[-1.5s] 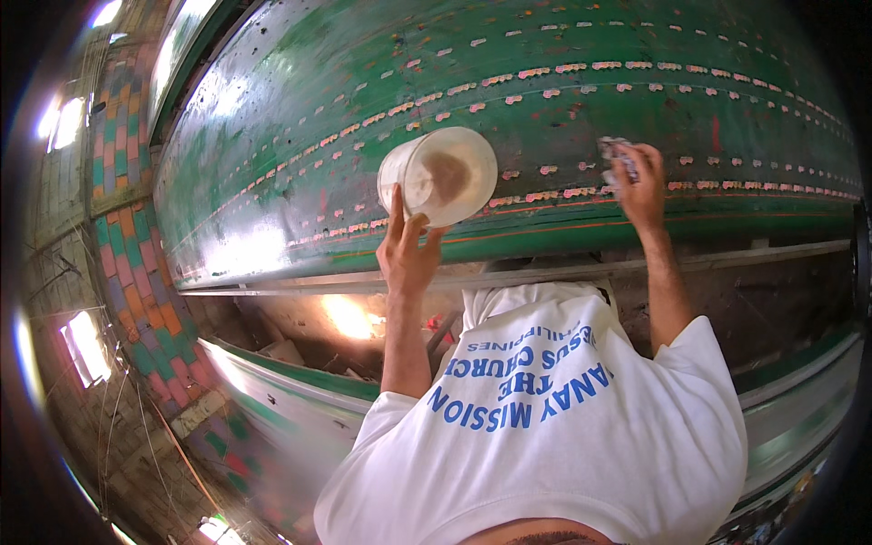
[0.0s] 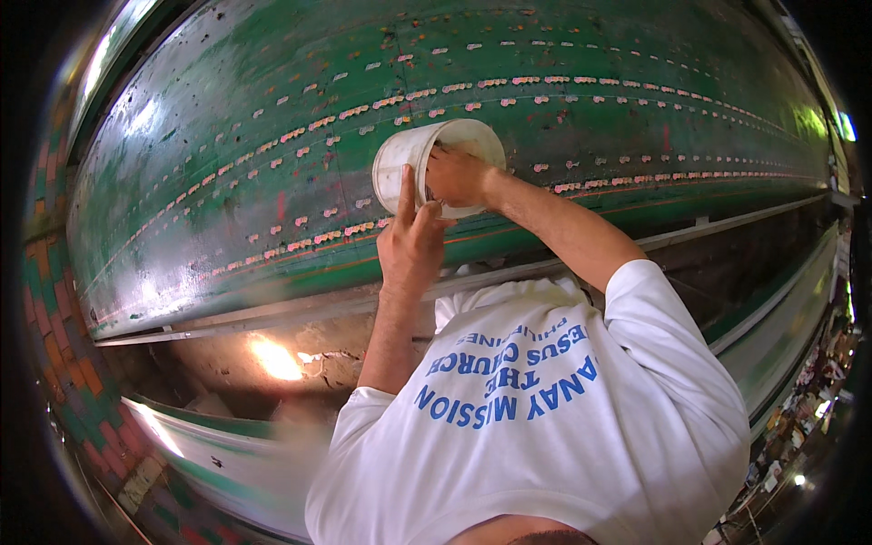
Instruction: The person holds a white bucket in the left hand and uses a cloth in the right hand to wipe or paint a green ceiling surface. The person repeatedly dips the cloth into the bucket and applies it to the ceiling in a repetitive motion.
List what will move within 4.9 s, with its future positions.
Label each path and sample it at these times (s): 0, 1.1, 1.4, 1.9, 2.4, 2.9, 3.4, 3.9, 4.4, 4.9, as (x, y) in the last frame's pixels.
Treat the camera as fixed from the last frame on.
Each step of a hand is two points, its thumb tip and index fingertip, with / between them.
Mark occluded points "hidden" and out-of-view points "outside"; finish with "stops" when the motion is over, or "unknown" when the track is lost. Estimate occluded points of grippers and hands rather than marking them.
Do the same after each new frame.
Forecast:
white plastic bucket with yellow label: (436, 169) (443, 170) (429, 182) (446, 177) (455, 173) (456, 169) (445, 170) (356, 231) (333, 215) (345, 203)
crumpled grey-white cloth: (435, 177) (584, 119) (637, 126) (623, 128) (587, 138) (587, 138) (576, 139) (470, 166) (596, 84) (499, 148)
left hand: (443, 222)/(435, 208) (453, 222)/(438, 221) (444, 231)/(426, 234) (454, 228)/(442, 224) (474, 226)/(469, 214) (479, 222)/(475, 206) (451, 224)/(434, 215) (381, 270)/(362, 288) (349, 253)/(324, 265) (361, 244)/(329, 252)
right hand: (435, 196)/(417, 166) (560, 126)/(540, 116) (628, 126)/(627, 114) (612, 122)/(614, 107) (456, 190)/(454, 184) (477, 192)/(472, 186) (574, 145)/(578, 124) (465, 182)/(458, 162) (591, 87)/(596, 73) (498, 155)/(495, 142)

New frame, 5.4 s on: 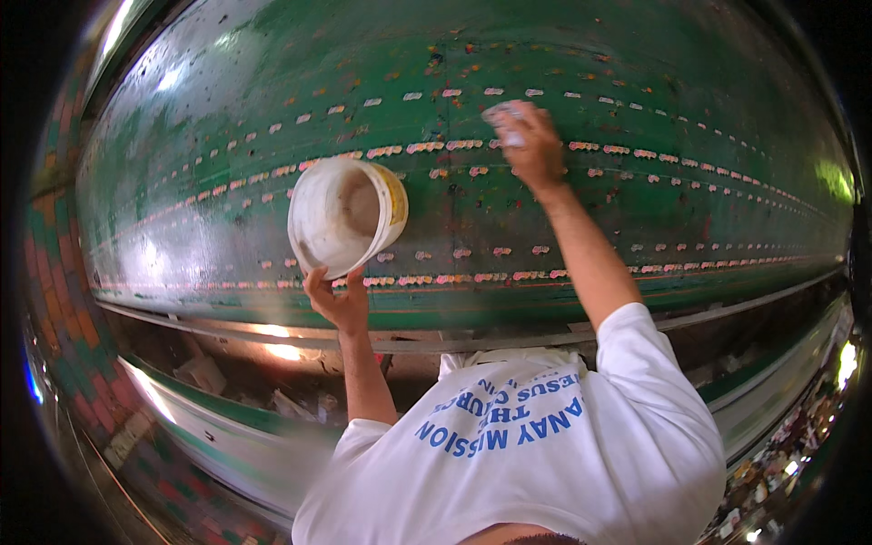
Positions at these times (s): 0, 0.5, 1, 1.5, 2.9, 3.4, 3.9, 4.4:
white plastic bucket with yellow label: (346, 217) (360, 198) (354, 199) (358, 190) (417, 251) (567, 244) (568, 255) (611, 238)
crumpled grey-white cloth: (507, 123) (668, 134) (367, 74) (619, 66) (528, 245) (712, 230) (745, 218) (717, 231)
left hand: (354, 264)/(319, 265) (366, 254)/(318, 244) (359, 252)/(315, 248) (369, 242)/(328, 245) (434, 308)/(391, 319) (566, 291)/(535, 303) (569, 294)/(541, 305) (603, 281)/(591, 285)
right hand: (507, 130)/(504, 114) (660, 124)/(666, 122) (363, 88)/(357, 83) (614, 61)/(616, 52) (522, 262)/(522, 250) (709, 231)/(712, 227) (744, 215)/(746, 215) (712, 231)/(719, 227)

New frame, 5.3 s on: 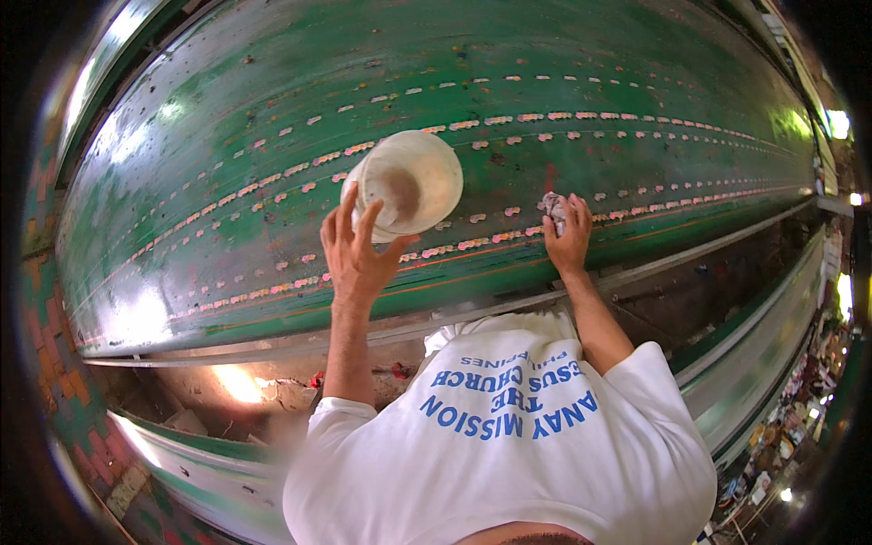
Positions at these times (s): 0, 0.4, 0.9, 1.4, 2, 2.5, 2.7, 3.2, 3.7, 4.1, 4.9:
white plastic bucket with yellow label: (402, 185) (408, 188) (477, 204) (493, 231) (455, 259) (455, 264) (456, 267) (458, 262) (460, 248) (452, 239) (449, 243)
crumpled grey-white cloth: (553, 211) (552, 208) (581, 182) (684, 178) (642, 136) (514, 160) (490, 194) (459, 140) (559, 91) (662, 133) (513, 128)
left hand: (410, 237)/(380, 200) (423, 235)/(382, 213) (471, 244)/(455, 216) (503, 266)/(467, 261) (476, 282)/(436, 311) (484, 288)/(445, 315) (488, 290)/(448, 318) (490, 288)/(451, 310) (490, 274)/(449, 287) (483, 270)/(435, 283) (480, 271)/(435, 288)
right hand: (549, 217)/(561, 198) (544, 214)/(551, 198) (584, 191)/(584, 178) (684, 178)/(686, 172) (639, 136)/(640, 129) (515, 170)/(508, 162) (494, 204)/(487, 197) (461, 148)/(455, 143) (581, 109)/(578, 101) (670, 141)/(675, 133) (517, 140)/(510, 139)

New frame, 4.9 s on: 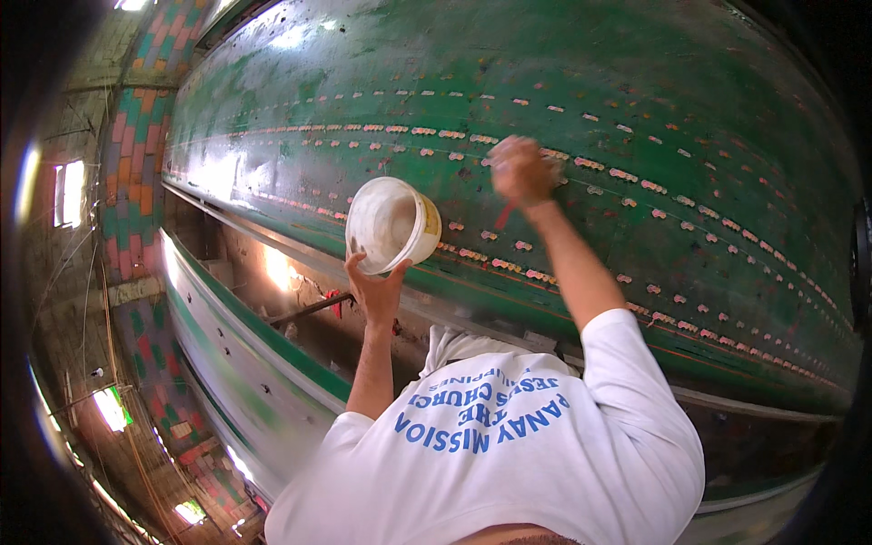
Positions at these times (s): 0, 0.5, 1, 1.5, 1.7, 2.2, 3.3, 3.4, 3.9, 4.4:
white plastic bucket with yellow label: (392, 226) (395, 223) (396, 221) (398, 221) (399, 221) (401, 215) (430, 215) stops
crumpled grey-white cloth: (507, 153) (594, 198) (724, 298) (671, 186) (570, 134) (549, 92) (457, 218) (442, 217) hidden hidden
left hand: (407, 261)/(360, 253) (408, 257)/(363, 250) (413, 256)/(366, 248) (418, 258)/(370, 249) (417, 258)/(371, 249) (416, 255)/(372, 241) (445, 253)/(418, 214) (445, 255)/(418, 214) (433, 261)/(425, 223) (432, 261)/(442, 228)
right hand: (507, 166)/(501, 162) (589, 207)/(593, 196) (724, 290)/(743, 295) (663, 177)/(675, 173) (566, 135)/(574, 124) (543, 96)/(542, 90) (461, 230)/(453, 210) (441, 219)/(431, 205) (431, 221)/(422, 206) (433, 233)/(426, 215)

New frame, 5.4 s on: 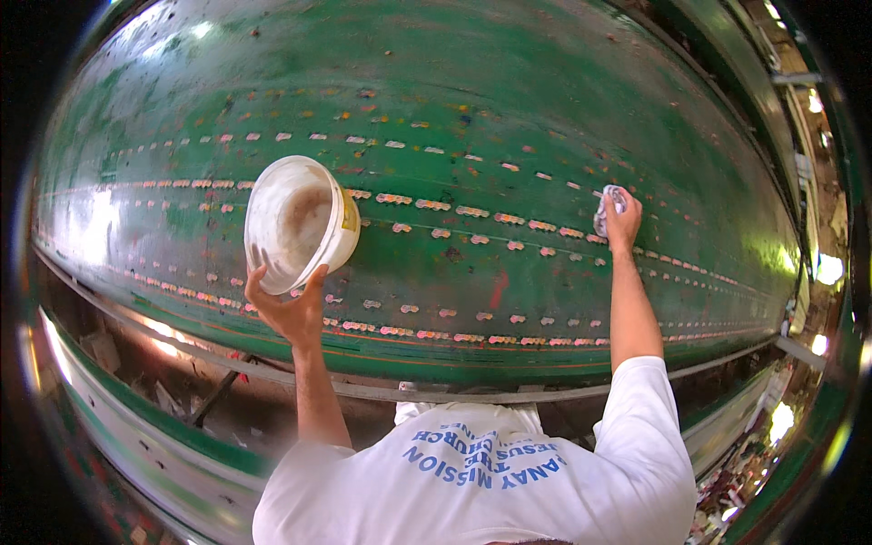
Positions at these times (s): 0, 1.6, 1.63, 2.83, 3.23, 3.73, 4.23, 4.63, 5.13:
white plastic bucket with yellow label: (301, 225) (285, 311) (286, 312) (533, 308) (511, 328) (509, 324) (501, 338) (473, 333) (444, 349)
crumpled grey-white cloth: (610, 211) (394, 100) (382, 107) (686, 240) (606, 161) (671, 196) (647, 215) (558, 286) (653, 328)
left hand: (320, 267)/(261, 264) (318, 346)/(253, 370) (318, 349)/(254, 371) (541, 346)/(502, 346) (526, 362)/(492, 374) (524, 358)/(491, 368) (513, 370)/(478, 388) (487, 365)/(444, 382) (460, 376)/(410, 393)
right hand: (611, 192)/(622, 185) (381, 101)/(373, 87) (358, 111)/(349, 98) (686, 236)/(688, 232) (597, 149)/(594, 141) (669, 195)/(671, 189) (644, 208)/(645, 202) (534, 301)/(532, 291) (648, 324)/(655, 318)

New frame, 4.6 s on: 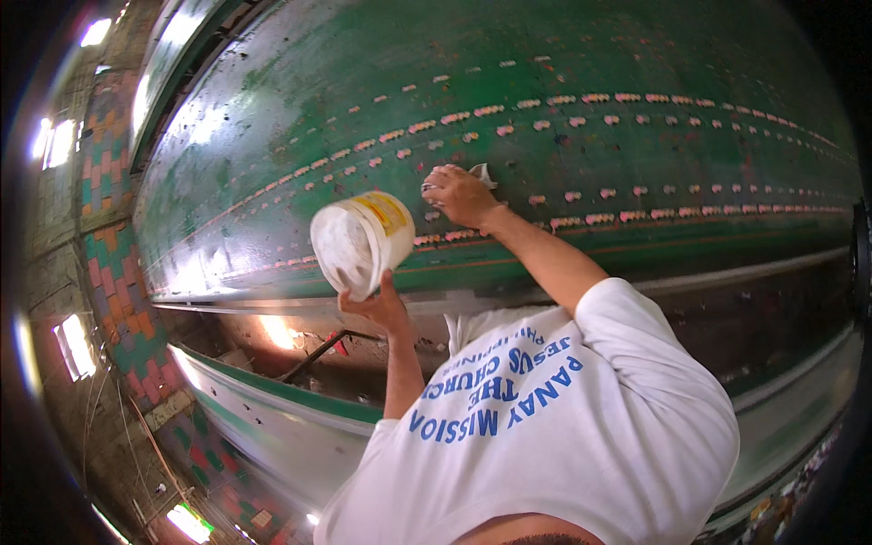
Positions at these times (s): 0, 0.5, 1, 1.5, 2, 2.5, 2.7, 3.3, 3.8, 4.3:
white plastic bucket with yellow label: (362, 243) (339, 258) (332, 325) (398, 296) (460, 239) (426, 249) (403, 258) (391, 184) (391, 159) (391, 157)
crumpled grey-white cloth: (463, 181) (664, 206) (417, 224) (572, 199) (740, 189) (647, 188) (572, 186) (696, 175) (478, 248) (681, 130)
left hand: (387, 269)/(347, 286) (359, 280)/(327, 297) (353, 347)/(330, 367) (420, 319)/(382, 341) (477, 262)/(430, 279) (447, 270)/(406, 293) (425, 281)/(389, 303) (410, 207)/(365, 224) (414, 187)/(361, 199) (408, 185)/(359, 192)
right hand: (434, 203)/(428, 195) (653, 202)/(661, 191) (401, 252)/(391, 245) (546, 222)/(540, 220) (740, 181)/(744, 177) (639, 187)/(640, 177) (545, 197)/(537, 188) (693, 168)/(699, 160) (464, 279)/(456, 274) (675, 125)/(682, 117)

